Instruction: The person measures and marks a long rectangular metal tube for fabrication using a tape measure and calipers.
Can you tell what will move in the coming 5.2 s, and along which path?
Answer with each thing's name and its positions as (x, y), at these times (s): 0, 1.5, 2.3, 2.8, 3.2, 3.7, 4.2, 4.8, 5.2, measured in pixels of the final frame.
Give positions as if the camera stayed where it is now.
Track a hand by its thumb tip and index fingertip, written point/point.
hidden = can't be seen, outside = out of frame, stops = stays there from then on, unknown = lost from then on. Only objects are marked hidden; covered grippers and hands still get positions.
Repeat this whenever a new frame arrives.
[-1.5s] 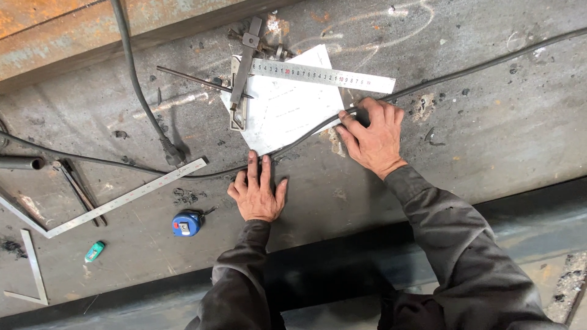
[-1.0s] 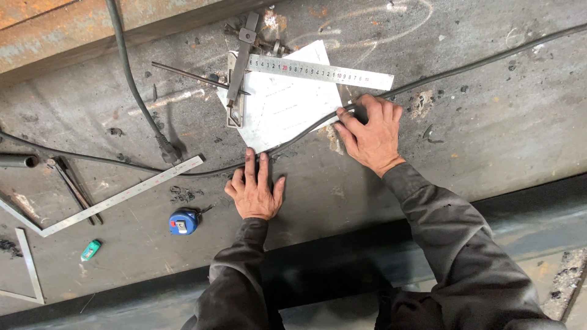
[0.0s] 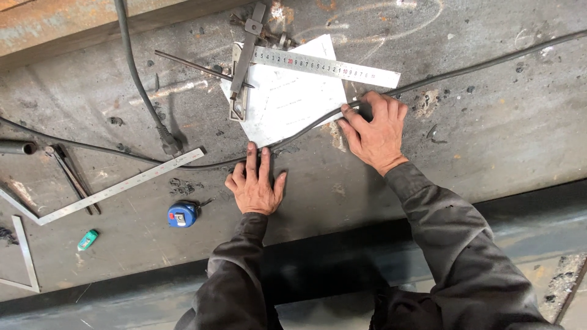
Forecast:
left hand: (283, 174)/(265, 151) (283, 174)/(266, 149) (293, 201)/(275, 174) (326, 324)/(346, 261) (335, 267)/(382, 234) (358, 312)/(371, 270) (357, 280)/(345, 250) stops
right hand: (340, 123)/(344, 110) (341, 121)/(344, 108) (303, 246)/(311, 207) (370, 282)/(356, 230) outside (381, 265)/(385, 241) (372, 247)/(381, 232) stops

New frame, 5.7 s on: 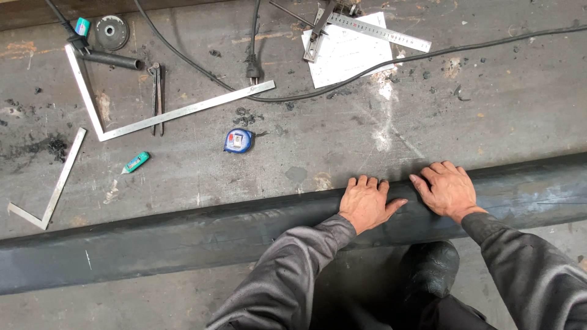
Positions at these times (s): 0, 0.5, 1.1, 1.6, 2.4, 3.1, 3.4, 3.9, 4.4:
left hand: (404, 204)/(382, 188) (403, 204)/(381, 188) (403, 204)/(381, 188) (403, 204)/(380, 188) (403, 204)/(381, 188) (403, 204)/(380, 188) (403, 204)/(381, 188) (403, 204)/(381, 187) (346, 219)/(340, 189)

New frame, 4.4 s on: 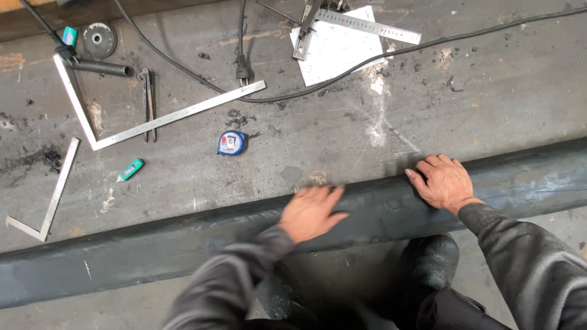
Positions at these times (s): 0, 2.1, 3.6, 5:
left hand: (343, 215)/(336, 186) (286, 222)/(273, 202) (272, 202)/(261, 198) (276, 202)/(263, 204)
right hand: (408, 174)/(420, 171) (430, 160)/(439, 168) (410, 171)/(416, 171) (421, 159)/(428, 157)

